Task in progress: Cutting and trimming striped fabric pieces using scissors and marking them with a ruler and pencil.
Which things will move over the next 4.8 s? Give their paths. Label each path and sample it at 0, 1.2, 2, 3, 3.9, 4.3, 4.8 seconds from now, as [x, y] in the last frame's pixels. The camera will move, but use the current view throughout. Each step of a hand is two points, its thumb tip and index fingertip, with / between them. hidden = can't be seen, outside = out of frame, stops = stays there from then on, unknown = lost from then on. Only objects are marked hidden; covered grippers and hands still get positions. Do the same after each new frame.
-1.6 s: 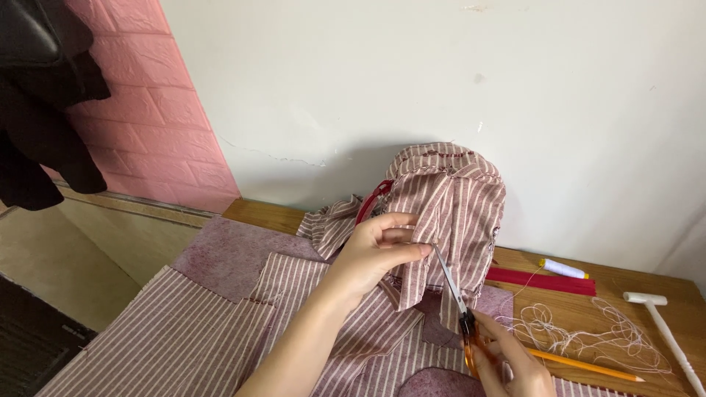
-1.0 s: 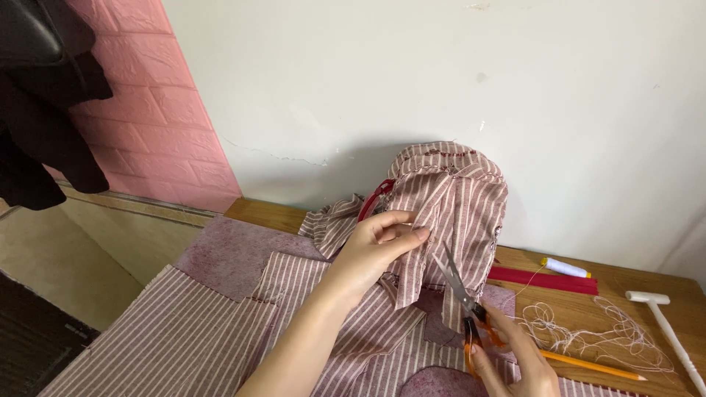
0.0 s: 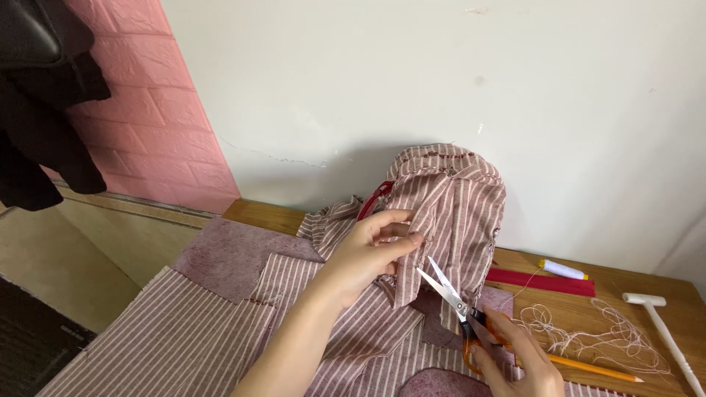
orange-handled scissors: [463, 310] [466, 313] [481, 306] [471, 313] [460, 314] stops
left hand: [420, 243]/[414, 215] [416, 251]/[404, 220] [409, 238]/[412, 207] [413, 251]/[429, 207] [417, 269]/[428, 203] stops
right hand: [474, 349]/[486, 309] [477, 354]/[486, 307] [483, 347]/[501, 304] [472, 358]/[487, 306] [471, 356]/[484, 309] stops

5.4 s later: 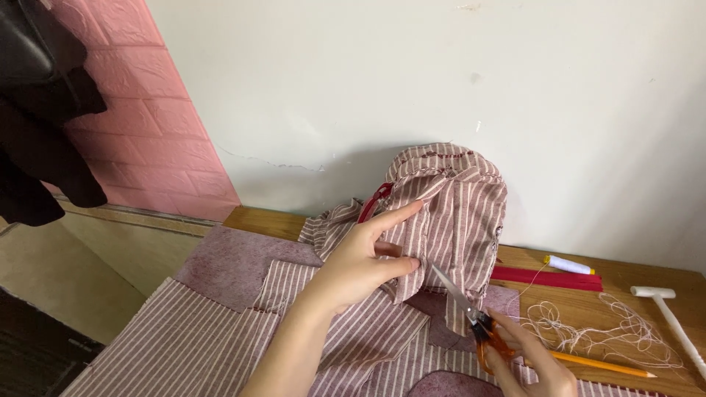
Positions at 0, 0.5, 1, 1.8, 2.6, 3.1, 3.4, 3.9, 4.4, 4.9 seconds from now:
orange-handled scissors: [473, 314] [475, 315] [471, 315] [475, 310] [468, 312] [470, 315] [492, 306] [505, 313] [492, 312] [488, 312]
long red zipper: [372, 203] [372, 203] [372, 203] [372, 203] [372, 203] [372, 203] [372, 203] [372, 203] [369, 211] [371, 221]
left hand: [415, 268]/[423, 201] [412, 273]/[415, 193] [414, 269]/[413, 191] [414, 263]/[414, 190] [417, 258]/[416, 195] [417, 263]/[419, 199] [395, 273]/[411, 226] [380, 241]/[381, 230] [366, 239]/[356, 203] [359, 235]/[363, 213]
right hand: [488, 348]/[489, 314] [490, 351]/[494, 307] [488, 350]/[493, 310] [486, 352]/[496, 307] [484, 354]/[490, 309] [484, 350]/[491, 310] [499, 348]/[507, 305] [503, 349]/[511, 307] [498, 351]/[504, 309] [494, 350]/[500, 312]

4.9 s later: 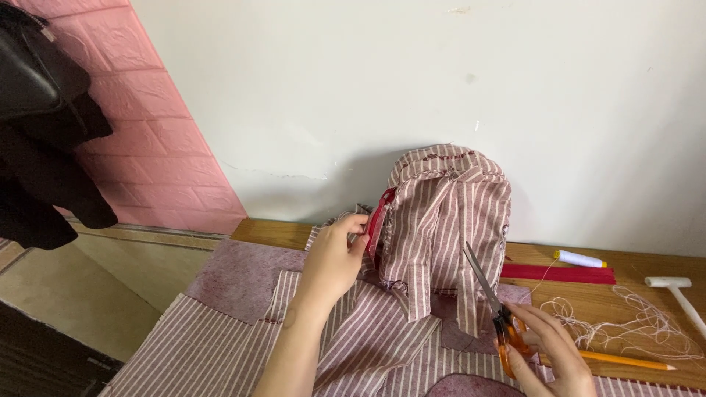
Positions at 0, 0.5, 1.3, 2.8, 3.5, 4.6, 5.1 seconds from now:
long red zipper: [374, 226] [370, 222] [349, 236] [340, 220] [329, 222] [316, 218] [336, 213]
left hand: [365, 239]/[367, 218] [367, 225]/[365, 203] [363, 259]/[356, 235] [365, 254]/[361, 222] [347, 235]/[347, 231] [368, 221]/[364, 225] [359, 214]/[372, 201]

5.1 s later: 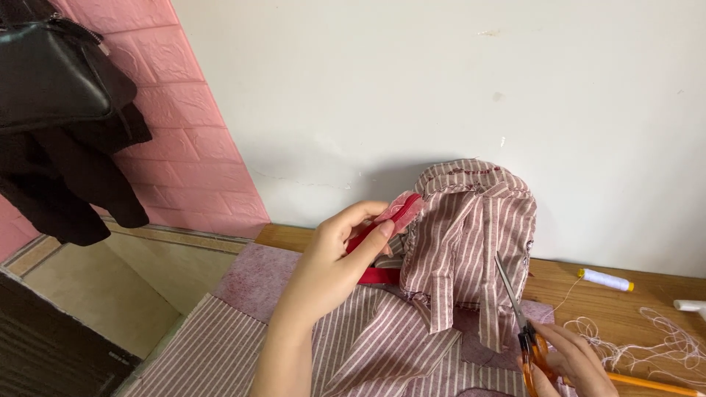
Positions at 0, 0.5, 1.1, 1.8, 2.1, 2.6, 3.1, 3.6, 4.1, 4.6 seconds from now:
long red zipper: [381, 226] [382, 225] [376, 217] [374, 210] [377, 211] [379, 208] [391, 211] [403, 228] [402, 230] [409, 233]
left hand: [390, 226]/[401, 214] [381, 213]/[397, 217] [386, 227]/[388, 196] [381, 217]/[393, 193] [384, 218]/[394, 212] [385, 216]/[395, 218] [395, 224]/[411, 212] [396, 226]/[409, 211] [396, 221]/[413, 217] [399, 228]/[410, 214]

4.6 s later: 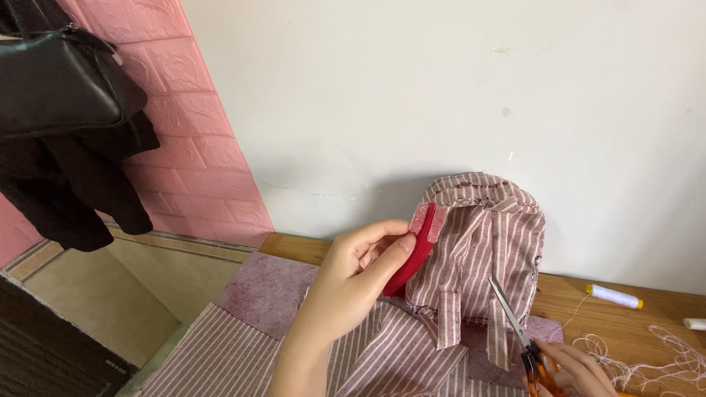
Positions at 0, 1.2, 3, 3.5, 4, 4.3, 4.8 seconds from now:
orange-handled scissors: [525, 343] [530, 345] [508, 345] [518, 347] stops
long red zipper: [419, 247] [409, 239] [575, 248] [572, 232] [563, 219] [551, 265] [547, 248]
left hand: [410, 242]/[420, 228] [403, 230]/[418, 229] outside/[668, 173] [531, 172]/[510, 179] [559, 175]/[521, 175] [525, 183]/[535, 194] [542, 216]/[540, 224]
right hand: [542, 390]/[542, 344] [545, 383]/[540, 343] [520, 380]/[518, 344] [541, 385]/[528, 349] [527, 382]/[525, 346] [535, 376]/[527, 350] [534, 390]/[531, 348]

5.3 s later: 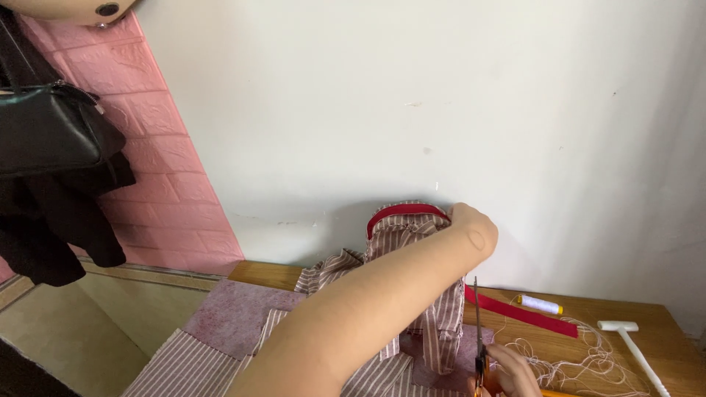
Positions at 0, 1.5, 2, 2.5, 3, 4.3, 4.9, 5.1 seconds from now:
orange-handled scissors: [480, 355] [454, 368] [446, 371] [438, 369] stops
small striped fabric backpack: [425, 303] [418, 271] stops
left hand: [470, 242]/[472, 249] [384, 323]/[382, 310] [389, 325]/[395, 319] [397, 329]/[395, 317] [402, 332]/[386, 305] [402, 333]/[391, 297] [399, 330]/[396, 301] [401, 331]/[400, 303]
right hand: [470, 379]/[485, 348] outside/[460, 360] outside/[448, 371] outside/[435, 377] outside/[440, 378] stops

